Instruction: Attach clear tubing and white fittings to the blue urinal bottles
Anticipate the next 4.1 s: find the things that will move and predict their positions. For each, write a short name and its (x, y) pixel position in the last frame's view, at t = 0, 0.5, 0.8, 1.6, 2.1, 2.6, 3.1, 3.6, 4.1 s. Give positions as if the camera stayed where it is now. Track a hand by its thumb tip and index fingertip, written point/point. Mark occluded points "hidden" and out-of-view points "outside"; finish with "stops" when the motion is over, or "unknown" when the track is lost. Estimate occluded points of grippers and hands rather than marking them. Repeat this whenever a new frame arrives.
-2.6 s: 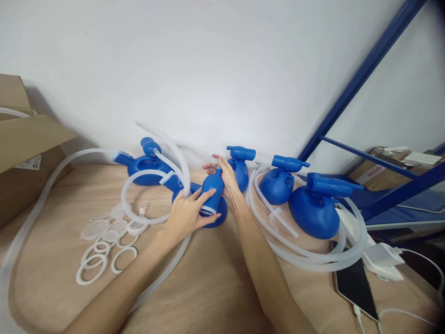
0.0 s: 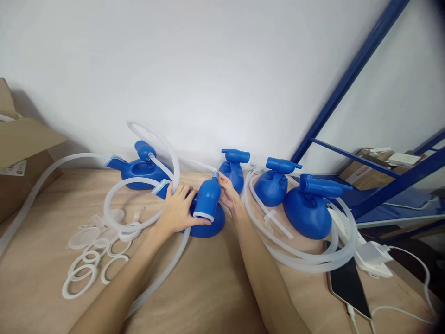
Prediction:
clear corrugated tube: (167, 146) (166, 147) (166, 146) (161, 146) (163, 145) (118, 158) stops
left hand: (211, 223)/(199, 194) (210, 225)/(200, 194) (211, 225)/(198, 194) (212, 225)/(201, 195) (212, 222)/(201, 195) (214, 212)/(201, 196) (191, 214)/(188, 192) (123, 211)/(138, 214) (132, 240)/(136, 235)
right hand: (214, 176)/(214, 170) (216, 178)/(215, 161) (218, 176)/(217, 159) (218, 169)/(211, 164) (220, 171)/(216, 164) (224, 181)/(208, 180) (201, 219)/(210, 182) stops

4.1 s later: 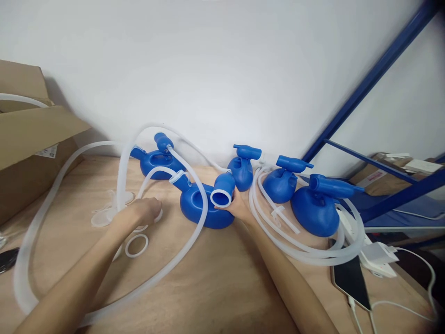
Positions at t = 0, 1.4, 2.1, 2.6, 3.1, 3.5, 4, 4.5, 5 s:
blue urinal funnel cup: (223, 189) (222, 189) (223, 184) (222, 183) (220, 183) (219, 181) (217, 183) (205, 186) (214, 203)
translucent lid with strap: hidden (169, 207) (218, 200) (211, 189) (208, 192) (209, 188) (206, 188) (184, 183) (187, 193)
left hand: (150, 222)/(153, 218) (164, 213)/(180, 182) (224, 206)/(229, 200) (209, 202)/(218, 200) (209, 197)/(218, 187) (214, 208)/(212, 183) (212, 204)/(212, 180) (201, 184)/(196, 164) (211, 199)/(208, 162)
right hand: (213, 208)/(222, 177) (212, 207)/(227, 172) (212, 205)/(225, 170) (212, 204)/(225, 171) (212, 196)/(221, 173) (213, 194)/(222, 172) (212, 196)/(223, 172) (217, 195)/(225, 188) (218, 226)/(213, 183)

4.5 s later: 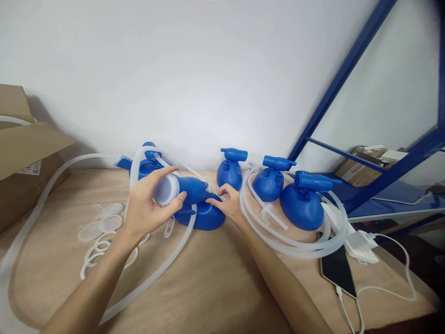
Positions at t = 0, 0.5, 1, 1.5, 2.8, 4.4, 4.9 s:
blue urinal funnel cup: (186, 190) (194, 206) (205, 205) (219, 175) (210, 177) hidden (237, 183)
translucent lid with strap: (165, 189) (167, 198) (178, 199) (200, 162) (191, 160) hidden (241, 199)
left hand: (182, 189)/(177, 170) (190, 201)/(186, 167) (190, 212)/(183, 161) (196, 202)/(193, 194) (191, 200)/(191, 193) unknown
right hand: (204, 199)/(213, 192) (202, 228)/(193, 186) (214, 226)/(203, 183) (217, 197)/(223, 159) (208, 201)/(217, 161) unknown

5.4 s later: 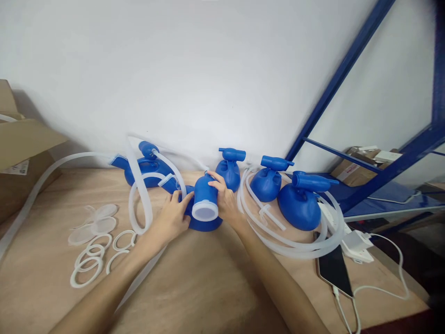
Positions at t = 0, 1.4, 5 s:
blue urinal funnel cup: (205, 196) (204, 186) (183, 180)
blue urinal bottle: (200, 218) (200, 212) (149, 181)
translucent lid with strap: (205, 212) (202, 196) hidden
blue urinal bottle: (229, 174) (229, 174) (221, 211)
blue urinal funnel cup: (234, 154) (234, 154) (218, 178)
left hand: (183, 213)/(192, 192) (186, 205)/(190, 189) (154, 199)/(153, 185)
right hand: (206, 194)/(205, 181) (194, 201)/(204, 174) (224, 175)/(231, 169)

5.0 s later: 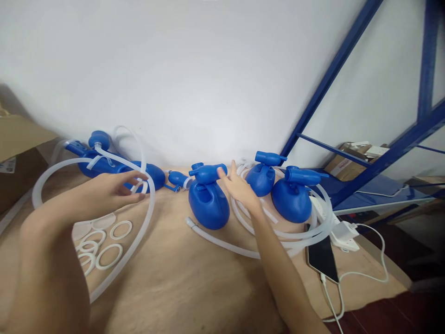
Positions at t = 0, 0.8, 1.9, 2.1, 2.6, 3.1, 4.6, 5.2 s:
blue urinal funnel cup: (210, 173) (206, 176) (202, 182) (203, 181) (203, 182) (202, 181) (224, 180) (225, 179)
small white ring: (138, 188) (190, 190) (182, 177) (180, 179) (180, 187) (180, 187) (178, 192) (178, 192)
large white ring: (121, 229) (121, 229) (121, 229) (121, 229) (121, 229) (121, 229) hidden (200, 178)
left hand: (146, 195)/(145, 182) (193, 194)/(194, 187) (186, 175)/(187, 176) (185, 180)/(183, 181) (191, 191)/(192, 181) (191, 191)/(192, 174) unknown
right hand: (216, 170)/(224, 164) (203, 188)/(208, 167) (204, 197)/(203, 169) (206, 195)/(204, 167) (202, 199)/(202, 168) (201, 194)/(202, 169) (235, 185)/(227, 165) (238, 187)/(227, 165)

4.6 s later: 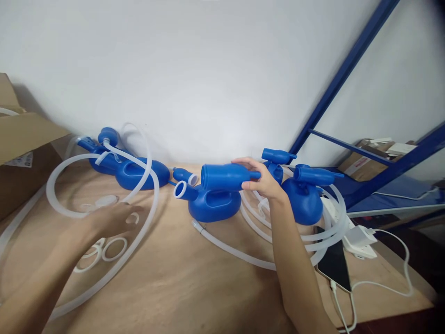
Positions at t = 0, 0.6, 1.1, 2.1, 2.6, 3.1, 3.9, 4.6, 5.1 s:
blue urinal funnel cup: (227, 177) (228, 176) (224, 180) (225, 169) (220, 176) (226, 170) (220, 177) (222, 175) (214, 175)
translucent lid with strap: (111, 213) (111, 213) (111, 213) (112, 215) (112, 216) (138, 206) (199, 184) (201, 180) (194, 182)
right hand: (238, 183)/(230, 161) (241, 185)/(231, 161) (238, 181)/(225, 167) (225, 184)/(227, 156) (224, 191)/(221, 162) (228, 185)/(229, 158) (222, 188)/(216, 165) (225, 176)/(218, 161) (218, 172)/(211, 165)

